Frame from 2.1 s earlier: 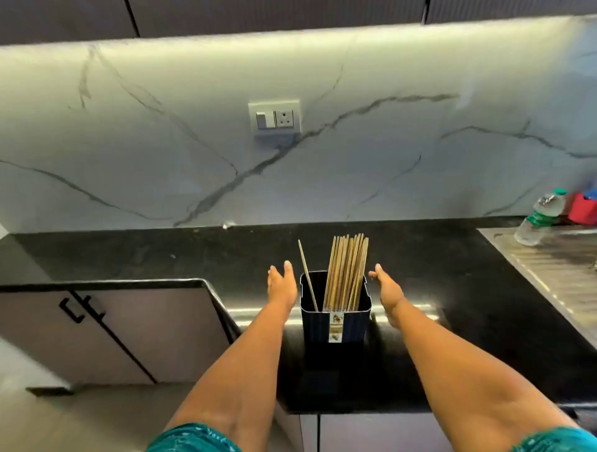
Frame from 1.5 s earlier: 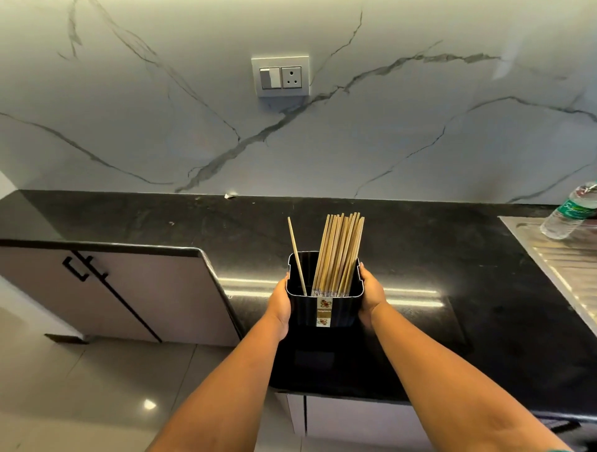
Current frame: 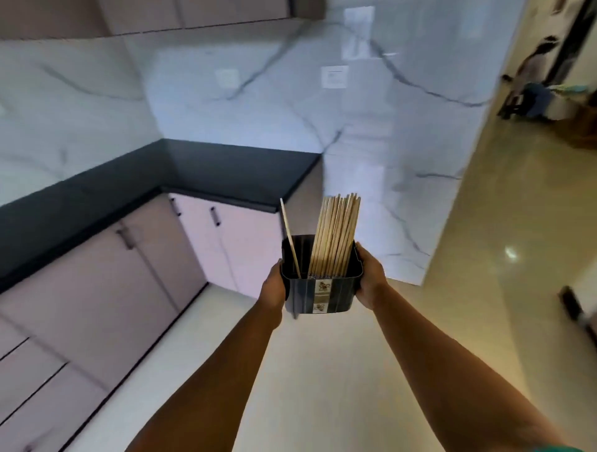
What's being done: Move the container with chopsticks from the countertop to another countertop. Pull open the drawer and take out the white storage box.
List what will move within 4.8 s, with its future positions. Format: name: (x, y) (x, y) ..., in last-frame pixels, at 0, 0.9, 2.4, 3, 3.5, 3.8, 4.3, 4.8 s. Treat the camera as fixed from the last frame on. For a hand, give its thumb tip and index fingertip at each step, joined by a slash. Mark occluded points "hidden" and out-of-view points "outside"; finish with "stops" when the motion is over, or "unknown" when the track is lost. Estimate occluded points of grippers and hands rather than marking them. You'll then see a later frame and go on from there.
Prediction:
dark ribbed chopstick container: (322, 280) (20, 296) outside outside stops
left hand: (279, 262)/(287, 267) outside outside outside outside outside outside outside
right hand: (348, 244)/(325, 251) (27, 250)/(14, 265) outside outside outside outside outside outside

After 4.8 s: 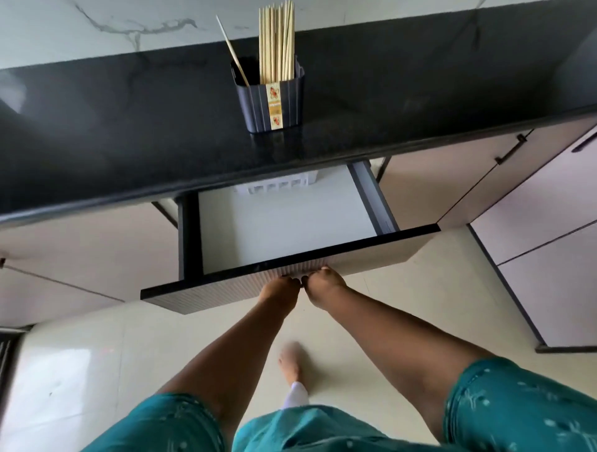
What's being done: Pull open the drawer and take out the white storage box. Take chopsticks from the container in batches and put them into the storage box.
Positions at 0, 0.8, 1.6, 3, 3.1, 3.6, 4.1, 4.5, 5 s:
kitchen drawer with dark sides: (287, 228) (302, 293) (314, 334) (294, 267) stops
white slotted storage box: (277, 182) (277, 182) (277, 182) (292, 242) (296, 252) (295, 269) stops
left hand: (290, 289)/(292, 286) (310, 399)/(310, 392) (323, 388)/(314, 367) (242, 256)/(243, 252) (243, 268)/(245, 262) (240, 293)/(243, 289) (264, 175)/(257, 156) (273, 51)/(267, 33) (271, 59)/(271, 33)
right hand: (313, 285)/(309, 281) (345, 389)/(334, 375) (331, 376)/(339, 373) (341, 234)/(337, 238) (347, 244)/(341, 248) (349, 262)/(346, 266) (315, 164)/(316, 155) (286, 54)/(300, 44) (286, 35)/(288, 44)

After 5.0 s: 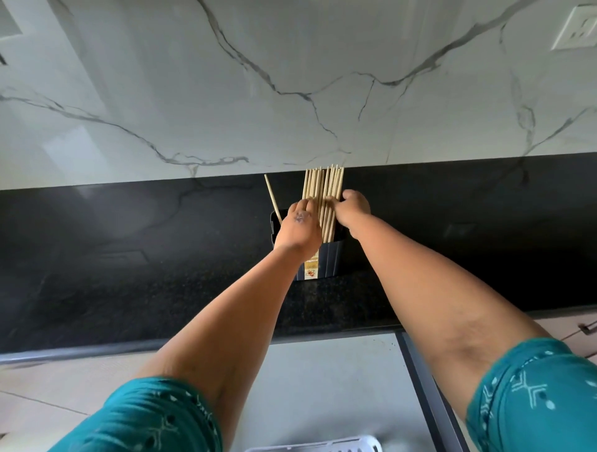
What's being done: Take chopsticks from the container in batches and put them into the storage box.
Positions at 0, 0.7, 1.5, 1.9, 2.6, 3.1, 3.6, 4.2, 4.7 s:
bunch of wooden chopsticks: (331, 203) (348, 166) (288, 447) outside outside stops
left hand: (312, 221)/(315, 196) (350, 199)/(319, 166) (307, 447)/(307, 438) outside outside outside outside/(297, 444) (319, 267)/(314, 254) (305, 258)/(305, 237)
right hand: (330, 195)/(331, 202) (344, 158)/(350, 166) outside/(321, 425) outside outside outside outside (325, 261)/(325, 259) (316, 217)/(316, 220)

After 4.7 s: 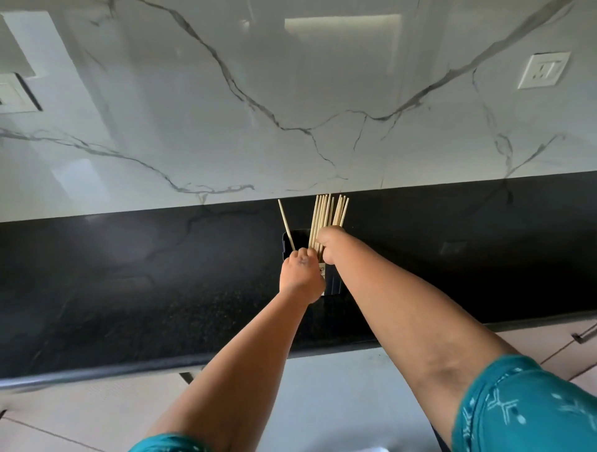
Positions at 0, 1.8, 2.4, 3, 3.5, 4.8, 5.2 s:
bunch of wooden chopsticks: (324, 228) outside outside outside hidden hidden hidden
left hand: (313, 276)/(312, 256) outside outside outside outside outside outside
right hand: (322, 238)/(322, 240) outside outside outside outside outside outside

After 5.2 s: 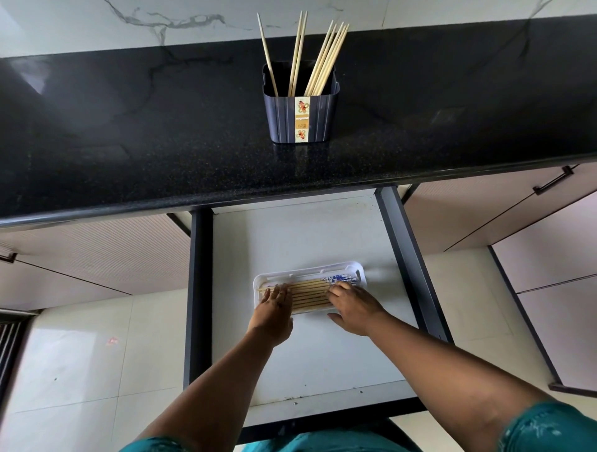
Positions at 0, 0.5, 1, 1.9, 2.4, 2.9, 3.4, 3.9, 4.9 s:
bunch of wooden chopsticks: hidden hidden hidden hidden hidden (326, 59) (324, 54) (311, 62) (380, 113)
left hand: (290, 313)/(288, 286) (297, 316)/(291, 294) (236, 279)/(269, 288) (242, 279)/(253, 291) (244, 281)/(243, 299) (309, 138)/(292, 123) (299, 75)/(294, 77) (289, 93)/(287, 100) (340, 183)/(341, 186)
right hand: (327, 311)/(328, 294) (324, 315)/(324, 286) (376, 257)/(356, 272) (376, 257)/(357, 279) (379, 255)/(370, 277) (320, 140)/(324, 138) (309, 60)/(309, 68) (311, 81)/(314, 86) (348, 138)/(347, 140)

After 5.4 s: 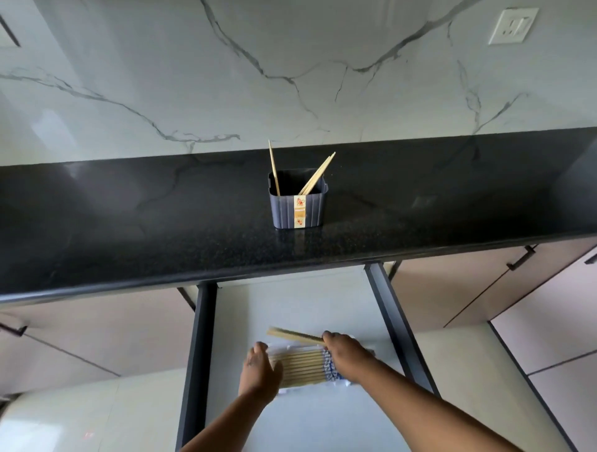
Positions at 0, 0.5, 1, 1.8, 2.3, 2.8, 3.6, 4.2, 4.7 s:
bunch of wooden chopsticks: (317, 340) (306, 359) (306, 362) hidden hidden hidden hidden hidden hidden
left hand: (279, 364)/(270, 351) (292, 396)/(283, 364) (299, 392)/(286, 360) (284, 388)/(281, 367) (248, 363)/(246, 370) (247, 360)/(259, 373) (245, 359)/(256, 371) (244, 361)/(253, 376) (301, 343)/(290, 324)
right hand: (337, 352)/(328, 346) (320, 364)/(317, 361) (331, 363)/(332, 361) (324, 384)/(334, 370) (371, 342)/(363, 352) (370, 342)/(359, 367) (374, 343)/(366, 363) (372, 344)/(368, 361) (350, 339)/(361, 328)

